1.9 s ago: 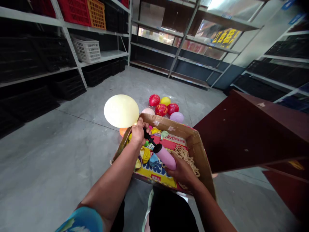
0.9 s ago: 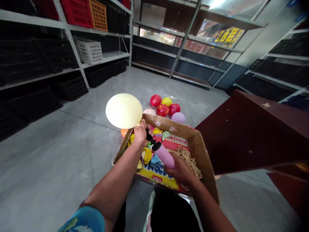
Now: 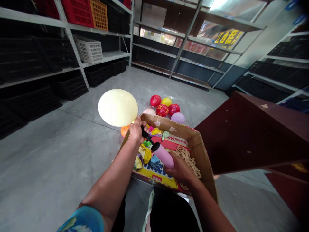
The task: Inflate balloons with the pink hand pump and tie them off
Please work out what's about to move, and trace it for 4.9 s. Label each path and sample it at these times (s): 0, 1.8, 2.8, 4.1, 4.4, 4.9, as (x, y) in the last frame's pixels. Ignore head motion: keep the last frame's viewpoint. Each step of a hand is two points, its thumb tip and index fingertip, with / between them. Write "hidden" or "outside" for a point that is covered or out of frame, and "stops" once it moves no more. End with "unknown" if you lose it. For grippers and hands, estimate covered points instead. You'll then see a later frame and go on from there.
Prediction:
pink hand pump: (162, 154) (164, 157) hidden (164, 156) (170, 161) (160, 151)

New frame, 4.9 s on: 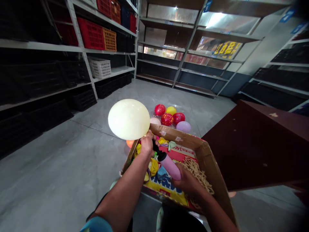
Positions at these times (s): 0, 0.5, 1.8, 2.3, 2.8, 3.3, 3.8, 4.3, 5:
pale cream balloon: (129, 119) (124, 121) (131, 119) (130, 112) (180, 130) (206, 140) (190, 128) (178, 126) (177, 131)
pink hand pump: (168, 163) (173, 168) (167, 158) (185, 179) (175, 193) stops
left hand: (152, 129)/(152, 137) (149, 128)/(149, 136) (155, 131)/(155, 140) (152, 130)/(149, 137) (170, 153)/(171, 152) (175, 157)/(171, 162) (176, 146)/(174, 151) (166, 139)/(167, 143) (171, 141)/(171, 146)
right hand: (175, 181)/(173, 173) (180, 185)/(176, 175) (160, 160)/(160, 147) (162, 177)/(161, 173) (165, 153)/(161, 145) (175, 149)/(173, 145) (175, 147)/(171, 147) (203, 183)/(205, 183) (177, 155)/(173, 156)

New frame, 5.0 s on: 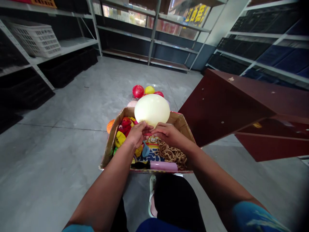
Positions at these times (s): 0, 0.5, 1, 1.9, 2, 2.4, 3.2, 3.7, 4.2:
pale cream balloon: (152, 110) (153, 111) (160, 111) (157, 109) (160, 108) (155, 104) (145, 113) (142, 115) (141, 113)
right hand: (155, 134)/(151, 136) (149, 130)/(152, 129) (144, 113)/(142, 109) unknown

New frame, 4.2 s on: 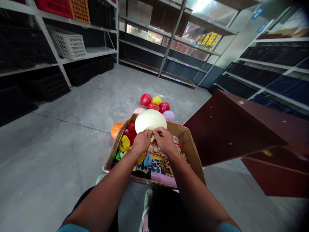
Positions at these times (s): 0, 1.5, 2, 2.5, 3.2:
pale cream balloon: (151, 121) (153, 117) (150, 116) (153, 115) (151, 119)
right hand: (153, 132)/(154, 134) (156, 131)/(154, 130) (153, 132)/(152, 131) (159, 130)/(158, 132) (161, 129)/(159, 131)

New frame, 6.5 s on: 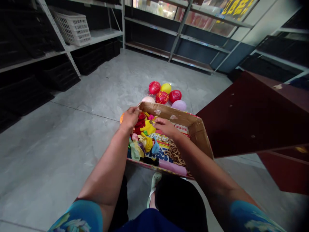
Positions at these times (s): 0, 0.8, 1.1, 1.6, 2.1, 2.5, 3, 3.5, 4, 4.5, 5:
pink hand pump: (168, 166) (168, 166) (172, 163) (179, 157) (170, 154) (168, 150) (165, 145) (161, 143) (170, 151) (160, 140) (167, 146)
bright yellow balloon: (148, 127) (151, 114) (140, 115) (126, 115) (136, 117) (130, 119) (133, 118) (131, 115) (113, 110) (124, 104) (108, 104)
left hand: (140, 111)/(141, 109) (152, 116)/(152, 118) (139, 107)/(147, 106) (137, 107)/(137, 104) (140, 107)/(142, 107) (139, 104)/(145, 109) (140, 104)/(148, 110) (145, 108)/(147, 109) (131, 100)/(134, 106) (149, 107)/(144, 110) (134, 104)/(135, 104)
right hand: (153, 124)/(155, 127) (170, 157)/(169, 153) unknown

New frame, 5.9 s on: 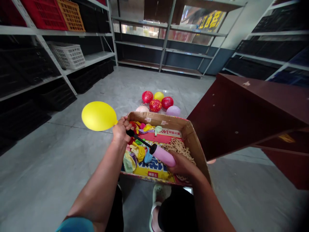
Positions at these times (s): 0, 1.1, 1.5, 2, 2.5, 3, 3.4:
pink hand pump: hidden (154, 151) (160, 153) (154, 150) (159, 156) (151, 149) (160, 156)
bright yellow balloon: (99, 116) (110, 116) (90, 112) (105, 113) (77, 108) (106, 107) (75, 104)
left hand: (126, 117)/(127, 118) (134, 123)/(135, 122) (122, 118)/(122, 116) (132, 121)/(133, 120) (115, 116)/(114, 114) (133, 119)/(134, 119) (117, 114)/(117, 113)

